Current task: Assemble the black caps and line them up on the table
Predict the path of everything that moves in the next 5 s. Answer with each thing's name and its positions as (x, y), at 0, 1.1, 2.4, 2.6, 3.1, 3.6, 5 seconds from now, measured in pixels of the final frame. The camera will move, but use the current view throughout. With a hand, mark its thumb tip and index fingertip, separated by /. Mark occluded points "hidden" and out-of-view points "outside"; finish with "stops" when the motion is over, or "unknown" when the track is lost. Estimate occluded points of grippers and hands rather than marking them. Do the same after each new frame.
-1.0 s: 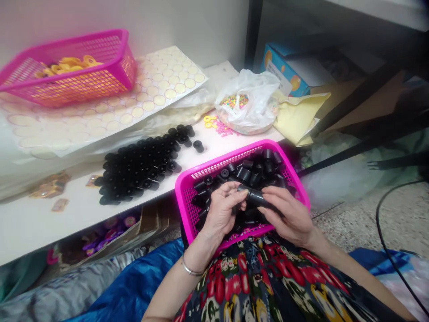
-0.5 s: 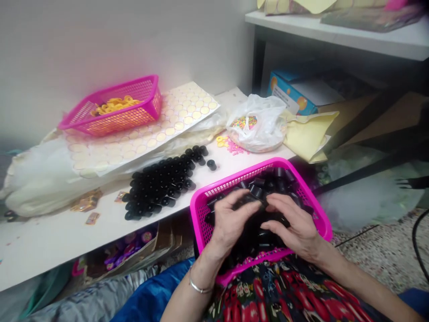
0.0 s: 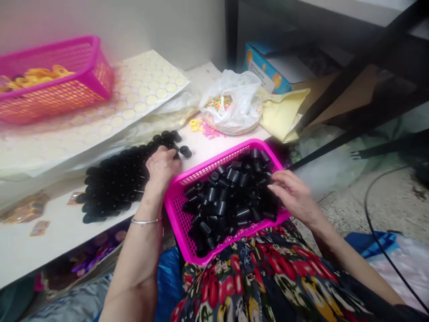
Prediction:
black plastic cap: hidden (270, 216) (255, 204) (250, 205) (207, 181) (172, 139) hidden
black plastic cap: (186, 152) (186, 152) (186, 152) (186, 152) (186, 152) (186, 152) (173, 153)
left hand: (179, 160)/(178, 157) (243, 219)/(238, 201) (253, 217)/(249, 202) (251, 216)/(251, 203) (212, 184)/(209, 173) (194, 161)/(193, 151) (173, 164)/(170, 156)
right hand: (270, 186)/(269, 182) (271, 222)/(272, 216) (260, 211)/(253, 199) (257, 214)/(247, 202) (250, 197)/(253, 176) (266, 191)/(267, 184) (172, 142)/(171, 141)

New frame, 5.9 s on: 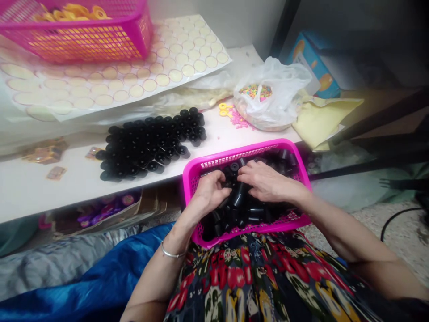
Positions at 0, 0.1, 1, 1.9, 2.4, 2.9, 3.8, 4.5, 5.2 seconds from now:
black plastic cap: hidden hidden (240, 169) (244, 175) (240, 174) (230, 172) (201, 113) stops
left hand: (230, 191)/(228, 182) (230, 191)/(230, 180) (233, 181)/(232, 172) (227, 175)/(225, 168) (223, 173)/(222, 168) (225, 172)/(226, 166) (214, 147)/(210, 149) (213, 144)/(208, 148) (234, 182)/(241, 183)
right hand: (252, 189)/(241, 187) (249, 193)/(240, 191) (245, 179)/(247, 175) (247, 181)/(244, 171) (246, 181)/(238, 172) (237, 179)/(228, 168) (205, 116)/(203, 117) unknown

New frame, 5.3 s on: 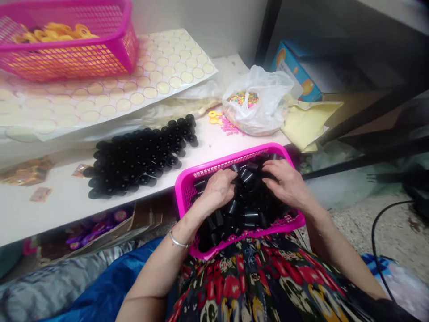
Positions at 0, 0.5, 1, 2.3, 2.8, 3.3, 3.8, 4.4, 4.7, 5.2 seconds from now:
black plastic cap: hidden hidden hidden (297, 182) (286, 193) (269, 189) (264, 188) (227, 142) (212, 124) (195, 120)
black plastic cap: hidden hidden hidden hidden (264, 197) (251, 180) (249, 180) hidden hidden hidden
left hand: (232, 187)/(238, 187) (233, 191)/(234, 191) (241, 205)/(247, 194) (266, 218)/(270, 212) (269, 206)/(263, 197) (253, 181)/(250, 177) (250, 184)/(246, 185) (259, 200)/(254, 172) (211, 176)/(208, 166) (203, 178)/(202, 172)
right hand: (265, 181)/(259, 175) (253, 184)/(246, 185) (267, 179)/(263, 169) (292, 187)/(299, 180) (282, 197)/(286, 183) (265, 199)/(264, 184) (262, 198)/(260, 184) (250, 185)/(239, 170) (211, 133)/(206, 125) (200, 123)/(192, 119)

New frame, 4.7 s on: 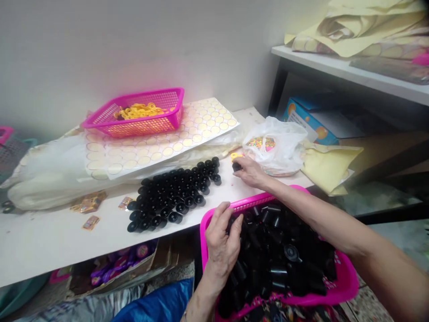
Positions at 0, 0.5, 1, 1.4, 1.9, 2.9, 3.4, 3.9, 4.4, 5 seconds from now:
black plastic cap: (237, 165) (221, 160) stops
black plastic cap: hidden hidden hidden hidden hidden (248, 222) (266, 251) (275, 258) (271, 257) (271, 248)
black plastic cap: hidden hidden hidden hidden hidden (340, 235) (357, 263) hidden hidden (302, 228)
left hand: (239, 218)/(236, 209) (231, 219)/(230, 213) (243, 229)/(248, 227) (255, 219)/(250, 218) (257, 219)/(256, 215) (246, 225)/(252, 216) (279, 243)/(274, 243) (291, 251)/(285, 250) (290, 249)/(283, 247) (284, 225)/(286, 226)
right hand: (236, 173)/(232, 167) (226, 163)/(219, 160) (276, 199)/(276, 200) (302, 249)/(296, 242) (296, 265)/(283, 249) (339, 234)/(335, 222) (332, 265)/(336, 255) (324, 249)/(320, 236) (305, 225)/(303, 221) (282, 228)/(281, 213)

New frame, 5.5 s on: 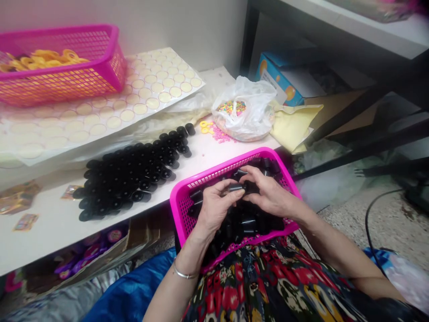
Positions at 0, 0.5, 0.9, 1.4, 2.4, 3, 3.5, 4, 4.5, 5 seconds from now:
black plastic cap: (235, 188) (234, 187) (216, 191) (192, 198) (182, 177) (189, 169) (194, 202) (211, 204) (219, 200) (223, 201)
black plastic cap: (251, 187) (248, 187) (223, 159) (201, 135) (192, 135) stops
left hand: (244, 193)/(241, 185) (240, 191)/(237, 179) (244, 191)/(238, 171) (186, 172)/(200, 179) (174, 167)/(177, 164) (189, 169)/(189, 165) (204, 211)/(196, 194) (221, 214)/(215, 197) (228, 210)/(221, 193) (232, 212)/(226, 196)
right hand: (248, 197)/(239, 170) (247, 197)/(236, 170) (246, 197)/(229, 169) (201, 142)/(198, 135) (181, 192)/(171, 180) (199, 172)/(188, 165) (252, 167)/(252, 169) (255, 172)/(248, 165) (266, 183)/(262, 179) (271, 190)/(258, 179)

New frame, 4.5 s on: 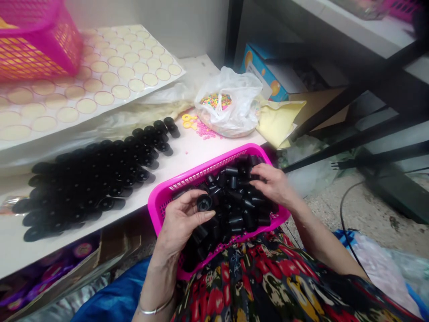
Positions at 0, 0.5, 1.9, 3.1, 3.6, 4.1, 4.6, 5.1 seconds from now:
black plastic cap: (204, 204) (209, 204) (224, 197) hidden hidden hidden hidden hidden
black plastic cap: hidden hidden (247, 175) (200, 138) (167, 137) (183, 134) stops
left hand: (215, 213)/(207, 196) (219, 216)/(212, 198) (239, 208)/(234, 192) (215, 196)/(208, 184) (215, 200)/(214, 198) (226, 190)/(227, 183) (238, 176)/(235, 174) (242, 173)/(237, 159)
right hand: (253, 181)/(249, 178) (258, 188)/(246, 178) (247, 183)/(248, 165) (201, 150)/(194, 137) (174, 145)/(168, 139) (263, 150)/(258, 149) (257, 165)/(252, 155) (254, 172)/(251, 161)

